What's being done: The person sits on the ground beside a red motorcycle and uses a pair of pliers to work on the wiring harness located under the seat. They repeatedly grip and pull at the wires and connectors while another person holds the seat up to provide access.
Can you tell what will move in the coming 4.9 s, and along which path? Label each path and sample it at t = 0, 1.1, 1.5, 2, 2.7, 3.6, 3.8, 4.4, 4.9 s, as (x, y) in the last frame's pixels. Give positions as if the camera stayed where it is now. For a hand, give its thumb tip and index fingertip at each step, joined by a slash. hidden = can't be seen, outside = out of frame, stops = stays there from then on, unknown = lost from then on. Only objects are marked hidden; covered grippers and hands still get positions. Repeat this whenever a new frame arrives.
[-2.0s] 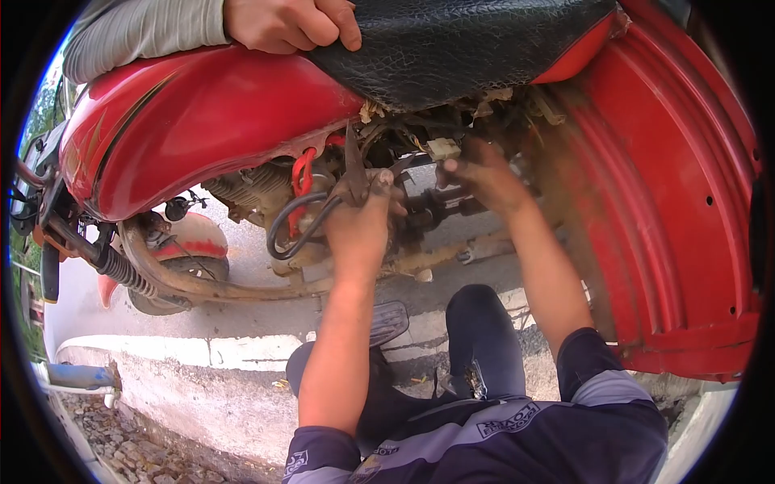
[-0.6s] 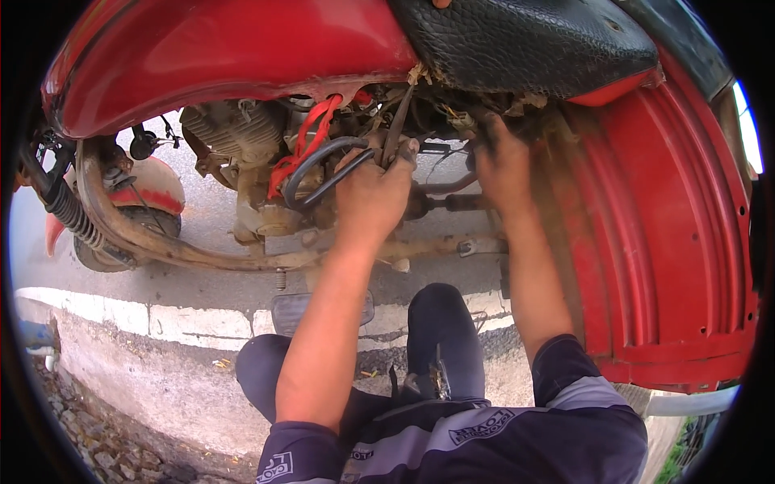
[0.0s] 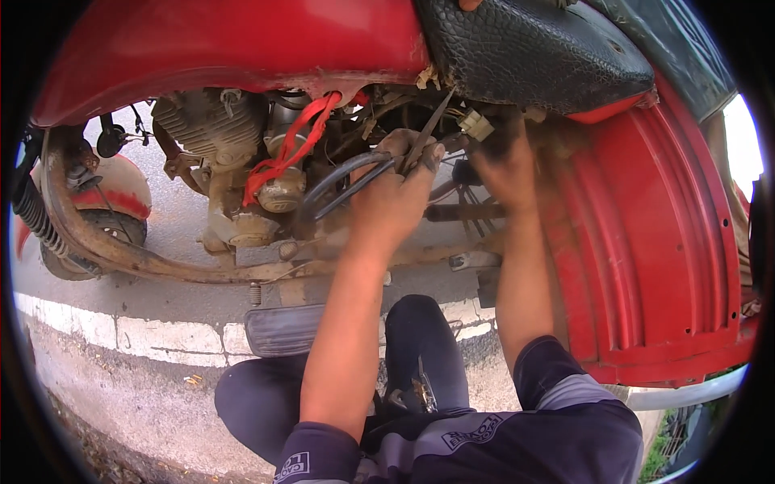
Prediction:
large black-handled scissors: (400, 163) (396, 154) (404, 139) (430, 166) (445, 164) (411, 162) (401, 157) (409, 149) (418, 164)
white wiring connector with wires: (476, 125) (473, 119) (471, 122) (468, 126) (467, 128) (467, 130) stops
left hand: (434, 149)/(422, 148) (436, 149)/(421, 147) (443, 143)/(435, 145) (450, 150)/(444, 149) (469, 156)/(454, 149) (441, 155)/(427, 155) (431, 153)/(424, 154) (439, 152)/(433, 154) (446, 158)/(434, 149)
right hand: (472, 139)/(488, 104) (490, 113)/(484, 132) (489, 112)/(482, 135) (479, 122)/(473, 130) (479, 123)/(473, 126) (485, 124)/(469, 122) (485, 124)/(468, 118) (469, 132)/(461, 121) (473, 131)/(466, 118)

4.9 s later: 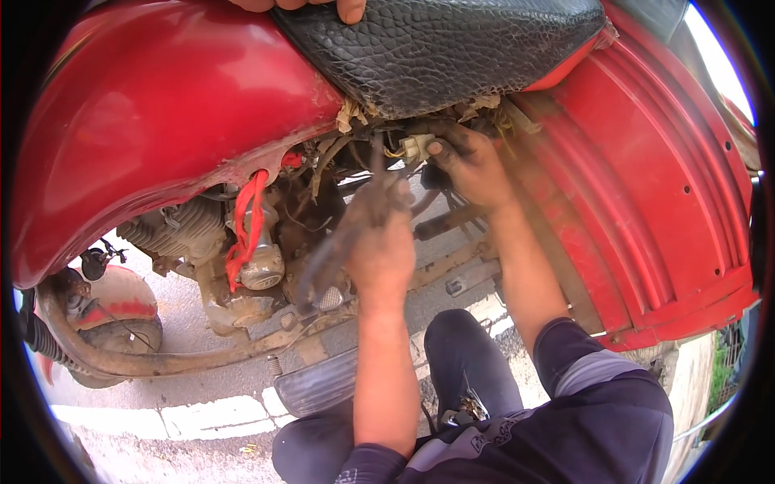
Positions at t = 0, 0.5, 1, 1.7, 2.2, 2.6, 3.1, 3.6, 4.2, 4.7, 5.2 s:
large black-handled scissors: (369, 215) (353, 211) (369, 216) (353, 239) (350, 392) (348, 372) (328, 372) stops
white wiring connector with wires: (418, 146) (416, 149) (415, 152) (417, 150) (400, 148) (398, 155) (404, 155) (415, 153) stops
left hand: (407, 184)/(393, 177) (389, 179)/(379, 180) (409, 185)/(400, 179) (396, 201)/(396, 207) (349, 389)/(355, 365) (332, 369)/(343, 342) (384, 216)/(390, 242) (403, 137)/(403, 144) (390, 137)/(396, 152) (398, 140)/(398, 151) (396, 143)/(403, 156)
right hand: (428, 143)/(417, 129) (427, 148)/(416, 132) (424, 149)/(412, 135) (423, 160)/(418, 132) (414, 165)/(413, 136) (408, 172)/(409, 133) (414, 173)/(414, 135) (426, 173)/(418, 139) (421, 169)/(417, 137) (420, 170)/(418, 141) (421, 177)/(420, 149)

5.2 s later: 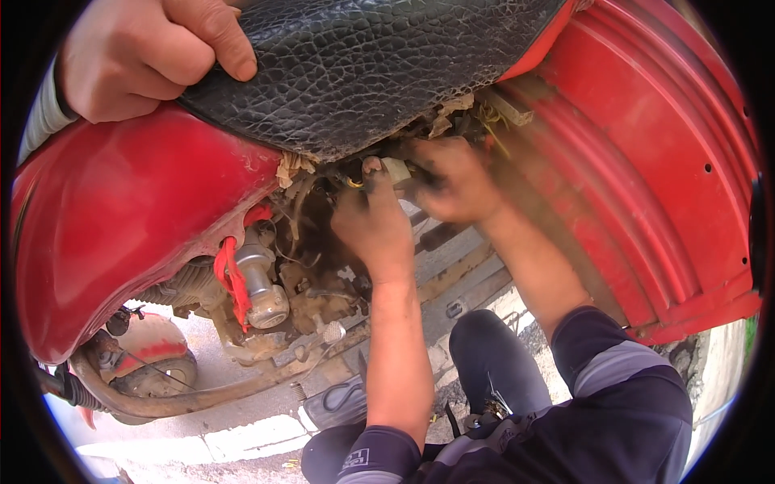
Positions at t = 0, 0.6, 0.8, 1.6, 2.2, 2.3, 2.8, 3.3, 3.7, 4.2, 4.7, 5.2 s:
white wiring connector with wires: (395, 171) (388, 171) (386, 173) (360, 165) (357, 173) (358, 173) (376, 170) (375, 166) (387, 171) (391, 183) stops
left hand: (373, 164)/(385, 175) (360, 172)/(366, 197) (362, 163)/(361, 178) (341, 161)/(349, 163) (328, 171)/(344, 165) (331, 169)/(347, 167) (350, 166)/(376, 167) (338, 178)/(354, 166) (355, 185)/(360, 166) (373, 187)/(376, 181) (365, 191)/(380, 188) (354, 186)/(361, 169)
right hand: (407, 196)/(399, 166) (399, 191)/(385, 148) (404, 178)/(403, 146) (379, 143)/(358, 157) (377, 156)/(350, 165) (382, 155)/(354, 165) (392, 151)/(366, 155) (392, 151)/(375, 160) (406, 183)/(412, 147) (412, 193)/(406, 175) (405, 166)/(406, 203) (398, 157)/(393, 185)

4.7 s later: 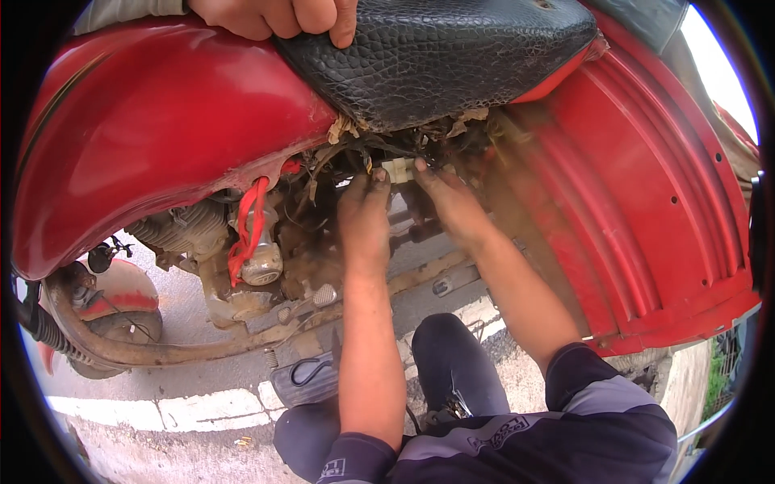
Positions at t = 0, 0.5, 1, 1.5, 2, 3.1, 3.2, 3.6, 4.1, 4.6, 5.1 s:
left hand: (378, 172)/(389, 173) (372, 164)/(376, 153) (375, 176)/(395, 163) (377, 172)/(400, 159) (380, 175)/(383, 163) (370, 190)/(381, 156) (371, 191)/(382, 157) (375, 188)/(391, 153) (385, 190)/(395, 161) (381, 193)/(395, 158) (385, 199)/(387, 160)
right hand: (417, 157)/(409, 191) (412, 149)/(401, 173) (407, 156)/(392, 174) (411, 156)/(401, 171) (411, 192)/(413, 167) (414, 188)/(401, 150) (415, 187)/(402, 152) (414, 179)/(411, 148) (409, 190)/(409, 163) stops

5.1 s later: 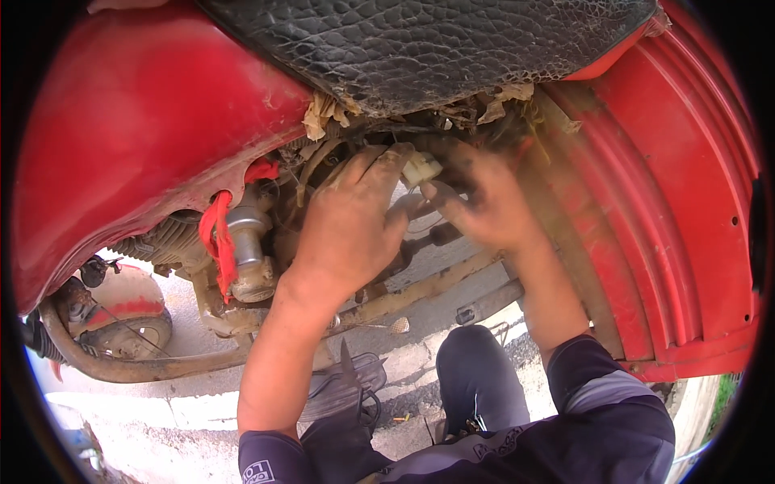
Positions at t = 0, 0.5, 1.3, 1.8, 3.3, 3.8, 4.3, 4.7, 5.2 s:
large black-handled scissors: (350, 373) (350, 373) (350, 373) (350, 373) (348, 390) (316, 410) (275, 352) (332, 330) (408, 391)
white wiring connector with wires: (420, 168) (408, 168) (417, 160) (422, 170) (416, 169) (410, 172) (402, 173) (402, 174) (395, 172)
left hand: (398, 202)/(400, 152) (380, 194)/(385, 154) (392, 183)/(401, 143) (384, 188)/(405, 151) (328, 406)/(324, 391) (350, 435)/(354, 373) (280, 350)/(294, 331) (344, 338)/(335, 301) (360, 412)/(403, 357)
right hand: (431, 195)/(423, 149) (429, 189)/(421, 147) (443, 181)/(426, 137) (444, 187)/(426, 147) (415, 193)/(423, 149) (413, 199)/(419, 156) stops

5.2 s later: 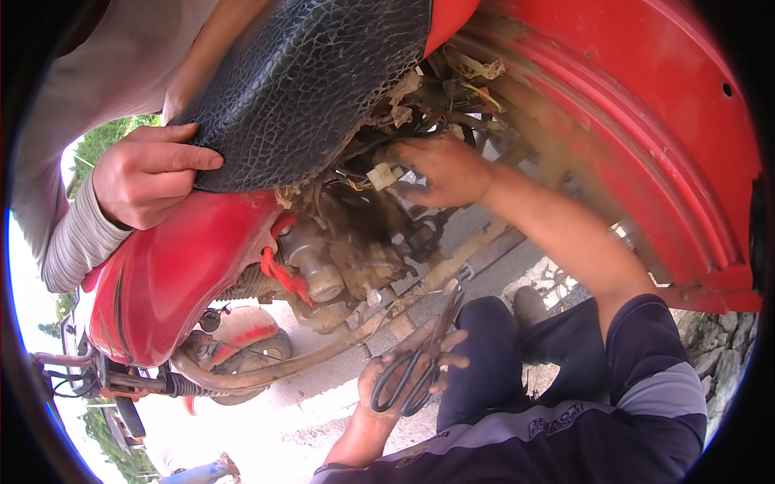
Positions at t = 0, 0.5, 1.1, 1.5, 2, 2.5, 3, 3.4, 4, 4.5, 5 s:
large black-handled scissors: (432, 342) (362, 311) (337, 241) (344, 236) (455, 303) hidden hidden hidden hidden (403, 330) (304, 278)
white wiring connector with wires: (383, 175) (387, 174) (390, 172) (390, 174) (378, 186) (369, 175) (366, 179) (381, 184) (384, 180) (388, 178) (391, 173)
left hand: (386, 360)/(441, 315) (311, 359)/(369, 259) (280, 260)/(353, 217) (285, 247)/(356, 212) (396, 247)/(442, 258) (476, 323)/(478, 316) (506, 277)/(502, 270) (516, 276)/(511, 268) (532, 271)/(524, 259) (380, 349)/(381, 314) (282, 316)/(277, 295)
right hand: (403, 189)/(385, 157) (403, 193)/(383, 155) (410, 185)/(382, 150) (409, 188)/(380, 156) (400, 191)/(375, 165) (385, 187)/(363, 159) (391, 189)/(368, 161) (396, 197)/(371, 161) (406, 199)/(387, 161) (404, 191)/(380, 160) (403, 192)/(380, 159)

